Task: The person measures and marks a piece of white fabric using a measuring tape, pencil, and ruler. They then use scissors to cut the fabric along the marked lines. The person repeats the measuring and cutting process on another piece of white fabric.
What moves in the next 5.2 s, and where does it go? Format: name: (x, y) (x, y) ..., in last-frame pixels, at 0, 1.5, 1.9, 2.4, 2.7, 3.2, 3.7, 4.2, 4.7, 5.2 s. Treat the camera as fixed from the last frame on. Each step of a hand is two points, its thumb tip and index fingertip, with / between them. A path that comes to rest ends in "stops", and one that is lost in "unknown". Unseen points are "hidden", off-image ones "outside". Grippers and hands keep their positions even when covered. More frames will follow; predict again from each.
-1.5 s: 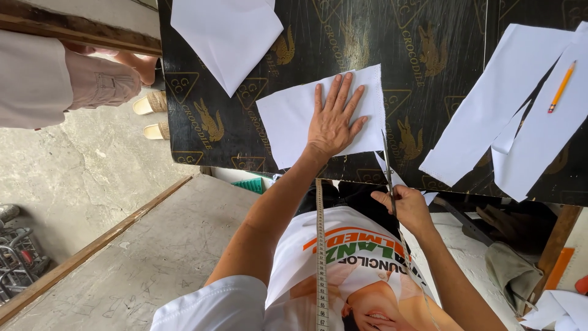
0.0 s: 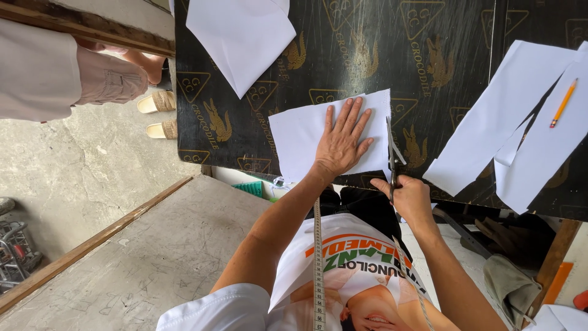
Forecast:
metal scissors: (392, 158) (408, 93) stops
small white fabric rectangle: (329, 136) (309, 137) (362, 142) (369, 146) (306, 131) (290, 126) (290, 126) (290, 126) (306, 136) (308, 137)
small white fabric piece: hidden outside outside outside (401, 126) (345, 137) (322, 129) (304, 151) (303, 138) (308, 137)
left hand: (373, 139)/(370, 109) (312, 118)/(300, 120) (379, 138)/(367, 143) (369, 141)/(354, 139) (322, 128)/(339, 135) (350, 138)/(345, 144) (301, 146)/(299, 139) (285, 182)/(285, 176) (289, 176)/(276, 161) (275, 160)/(276, 166)
right hand: (372, 180)/(392, 196) (492, 146)/(506, 132) outside (584, 165)/(586, 164) (394, 163)/(392, 155) (355, 152)/(359, 148) (346, 135)/(347, 130) (312, 135)/(317, 128) (303, 109)/(302, 90) (336, 112)/(338, 101)

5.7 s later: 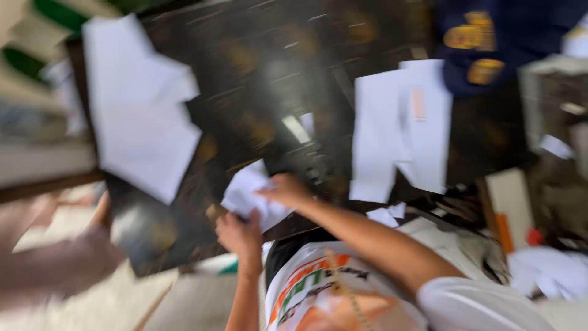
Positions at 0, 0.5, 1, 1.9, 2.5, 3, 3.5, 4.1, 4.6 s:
metal scissors: (306, 147) (306, 147) (306, 147) (370, 119) (364, 95) (340, 101) (329, 115) stops
dark metal ruler: hidden (334, 50) (334, 50) (334, 50) (334, 50) (334, 50) (334, 50) (351, 46) (319, 81)
small white fabric rectangle: (255, 195) (395, 153) (510, 155) (510, 155) (510, 155) hidden hidden hidden hidden
small white fabric piece: (255, 195) (393, 154) (510, 155) (510, 155) (510, 155) hidden hidden hidden hidden
long white fabric strip: (377, 136) (377, 136) (377, 133) (360, 123) (244, 148) (250, 128) (252, 138) (270, 140) (265, 140)
thin white fabric scrap: (307, 124) (307, 124) (307, 124) (307, 124) (278, 134) (302, 149) hidden hidden hidden
left hand: (253, 212)/(237, 215) (379, 152)/(373, 149) (388, 128)/(380, 106) (350, 158)/(345, 142) (280, 147)/(264, 130) (358, 180)/(344, 152) (282, 157)/(260, 137) (265, 124)/(249, 103) (270, 184)/(254, 169)
right hand: (257, 191)/(268, 191) (444, 150)/(434, 149) (448, 134)/(453, 121) (359, 108)/(358, 116) (346, 100)/(345, 79) (333, 110)/(336, 90) (343, 99)/(352, 80) (367, 84)/(371, 75) (334, 125)/(337, 121)

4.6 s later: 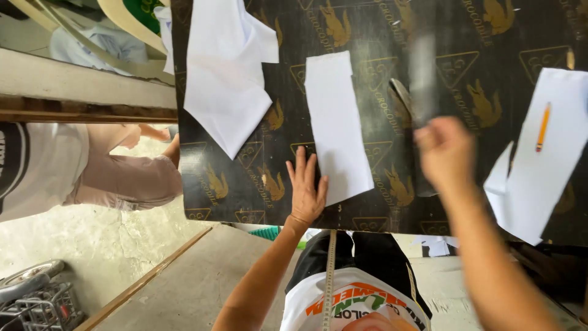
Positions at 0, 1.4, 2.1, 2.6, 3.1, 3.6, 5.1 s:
yellow pencil: (543, 126) (390, 199) (388, 201) (383, 193) (376, 181) (365, 162) hidden
dark metal ruler: (423, 74) (354, 134) (358, 136) (537, 178) hidden hidden hidden
long white fabric strip: (337, 127) (336, 129) (336, 129) (336, 129) (347, 114) (519, 76) (519, 76)
large white fabric piece: (228, 74) (228, 74) (228, 74) (227, 60) (249, 112) (242, 214) (350, 104)
left hand: (328, 175)/(317, 154) (350, 133)/(343, 111) (292, 97)/(275, 82) (224, 105)/(229, 101) (277, 178)/(278, 179) (142, 243)/(170, 234) (339, 129)/(323, 101)
right hand: (423, 130)/(429, 126) (374, 203)/(387, 195) (378, 202)/(385, 198) (515, 191)/(521, 187) (356, 179)/(356, 154) (322, 186)/(321, 134) (447, 136)/(460, 111)

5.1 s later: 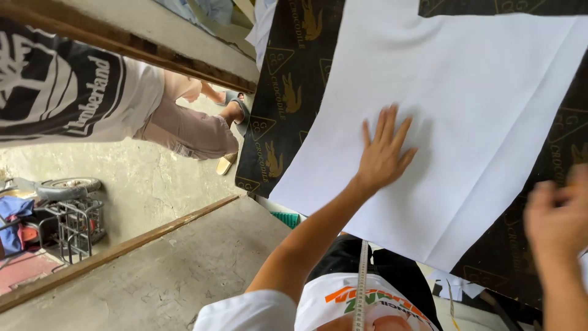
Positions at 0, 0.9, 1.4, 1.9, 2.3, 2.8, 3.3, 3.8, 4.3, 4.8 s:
yellow pencil: hidden hidden hidden (439, 220) (459, 233) (536, 123) (452, 194) (541, 238) outside outside
large white fabric piece: (432, 129) (382, 143) (400, 167) (376, 134) (385, 114) (381, 138) (381, 145) (377, 145) (379, 135) (370, 135)
left hand: (413, 150)/(408, 119) (280, 163)/(263, 149) (315, 109)/(314, 86) (351, 106)/(337, 81) (330, 157)/(321, 133) (390, 245)/(380, 219) (323, 212)/(302, 187) (365, 91)/(351, 67) (375, 137)/(365, 110) (350, 194)/(335, 170)
right hand: (523, 190)/(549, 170) (446, 192)/(465, 169) (429, 231)/(440, 215) (426, 220)/(446, 207) (448, 225)/(460, 227) (521, 120)/(518, 106) (450, 200)/(452, 176) (404, 236)/(390, 212) outside outside

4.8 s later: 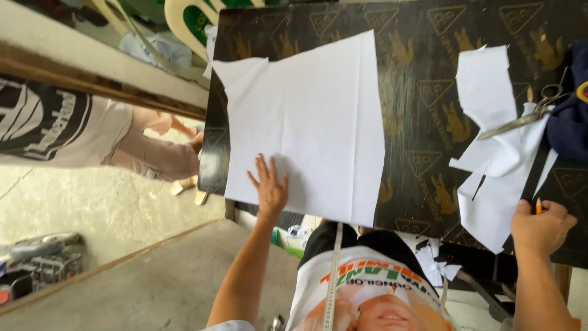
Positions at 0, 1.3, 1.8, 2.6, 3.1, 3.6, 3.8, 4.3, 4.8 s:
yellow pencil: (538, 208) hidden (382, 140) (382, 138) (384, 134) (392, 121) (392, 124) (377, 113) (380, 28)
dark metal ruler: (537, 170) (544, 209) (366, 80) (358, 77) (357, 75) (356, 72) stops
left hand: (288, 173)/(272, 155) (318, 163)/(312, 145) (364, 86)/(360, 59) (361, 102)/(365, 69) (361, 100)/(363, 67) stops
right hand: (525, 201)/(546, 205) (515, 276)/(522, 272) (367, 141)/(366, 142) (367, 139)/(372, 138) (377, 136)/(376, 135) (391, 126)/(390, 125) (386, 130)/(388, 121) (374, 113)/(372, 110) (370, 31)/(372, 42)

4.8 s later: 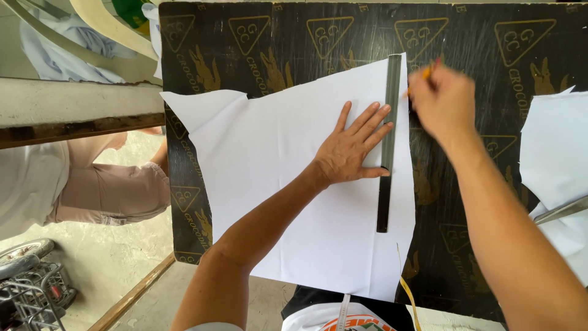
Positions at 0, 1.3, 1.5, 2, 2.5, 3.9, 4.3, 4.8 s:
yellow pencil: (424, 75) (401, 192) (397, 251) (397, 229) (416, 289) (418, 189) (415, 180) (414, 184)
dark metal ruler: (389, 143) (388, 147) (388, 151) (368, 186) (392, 226) stops
large white fabric piece: (301, 179) (301, 179) (301, 179) (304, 184) (328, 253) stops
left hand: (389, 175)/(394, 122) (391, 179)/(393, 125) (391, 180)/(393, 127) (369, 213)/(369, 167) (390, 253)/(394, 210) (391, 258)/(397, 214) stops
right hand: (409, 79)/(409, 93) (398, 200)/(396, 191) (403, 262)/(397, 247) (401, 237)/(401, 229) (411, 293)/(408, 284) (412, 199)/(418, 189) (414, 188)/(413, 179) (415, 194)/(412, 182)

